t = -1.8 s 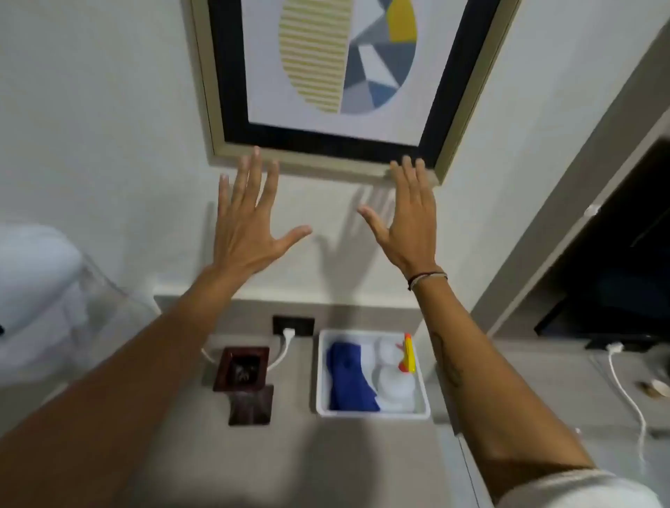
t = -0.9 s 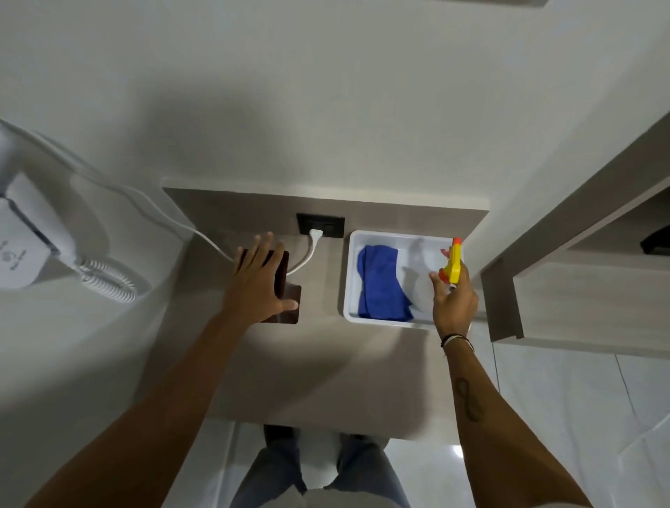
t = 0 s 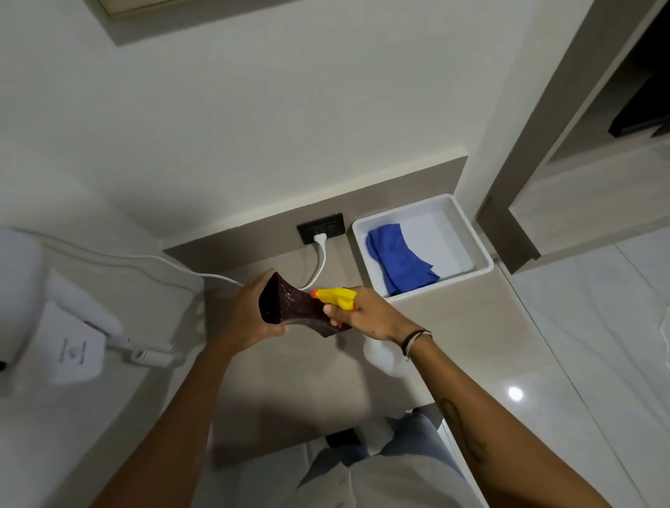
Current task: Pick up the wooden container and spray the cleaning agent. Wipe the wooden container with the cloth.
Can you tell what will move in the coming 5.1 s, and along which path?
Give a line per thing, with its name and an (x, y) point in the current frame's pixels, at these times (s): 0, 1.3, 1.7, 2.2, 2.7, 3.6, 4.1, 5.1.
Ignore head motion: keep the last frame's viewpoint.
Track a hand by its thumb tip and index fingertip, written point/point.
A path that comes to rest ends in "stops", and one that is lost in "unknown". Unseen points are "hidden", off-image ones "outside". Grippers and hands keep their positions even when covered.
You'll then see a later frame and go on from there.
dark red wooden container: (298, 307) (299, 302) (300, 308) (301, 320) (301, 319) (311, 307) (317, 304) (309, 314)
spray bottle with yellow trigger: (366, 330) (385, 323) (377, 331) (377, 343) (386, 348) (424, 307) (446, 222) (440, 232)
left hand: (289, 334)/(275, 275) (289, 315)/(264, 276) (287, 315)/(272, 295) (283, 292)/(266, 276) (284, 337)/(272, 291) (316, 294)/(283, 297) (336, 322)/(297, 270) (313, 334)/(288, 284)
right hand: (325, 306)/(315, 292) (343, 307)/(353, 306) (336, 315)/(344, 312) (333, 330)/(339, 322) (345, 334)/(354, 329) (393, 284)/(396, 275) (431, 213)/(442, 219) (391, 258)/(386, 233)

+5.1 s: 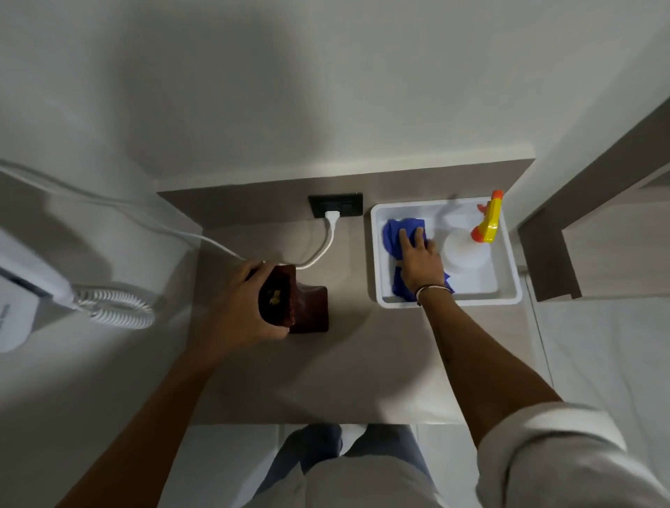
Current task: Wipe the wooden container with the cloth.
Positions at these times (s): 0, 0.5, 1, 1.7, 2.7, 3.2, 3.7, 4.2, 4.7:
dark red wooden container: (295, 303) (268, 309) (276, 309) (264, 316) (270, 319) (278, 320) (259, 318) (267, 319) (264, 325)
blue cloth: (408, 255) (328, 284) (254, 301) (311, 304) (338, 335) (254, 315) (309, 304) (343, 306) (332, 311)
left hand: (289, 333)/(277, 267) (252, 345)/(241, 281) (247, 351)/(234, 295) (250, 351)/(234, 291) (243, 310)/(233, 275) (238, 355)/(238, 306) (237, 353)/(231, 303) (245, 348)/(235, 313) (242, 367)/(228, 287)
right hand: (405, 259)/(407, 228) (340, 285)/(348, 255) (266, 335)/(255, 297) (318, 335)/(310, 293) (344, 323)/(341, 305) (269, 348)/(259, 307) (318, 344)/(313, 302) (349, 336)/(356, 302) (330, 315)/(343, 293)

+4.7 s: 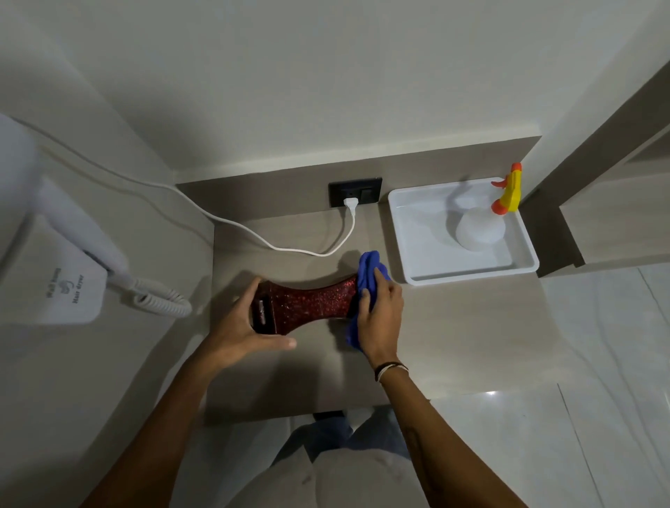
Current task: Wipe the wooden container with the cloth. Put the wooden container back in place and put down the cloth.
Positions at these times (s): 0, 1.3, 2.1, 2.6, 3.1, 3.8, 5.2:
dark red wooden container: (309, 305) (317, 301) (312, 307) (319, 305) (327, 302) (319, 296) (347, 271)
blue cloth: (366, 291) (287, 293) (367, 331) (370, 326) (296, 296) (331, 288) (425, 226)
left hand: (296, 346)/(265, 272) (303, 332)/(286, 285) (287, 282)/(267, 282) (308, 343)/(270, 262) (308, 327)/(286, 282) (315, 345)/(276, 270) (362, 310)/(332, 242)
right hand: (367, 294)/(377, 272) (307, 320)/(290, 288) (372, 297)/(363, 294) (372, 289)/(369, 290) (303, 337)/(297, 296) (328, 325)/(325, 283) (415, 232)/(418, 213)

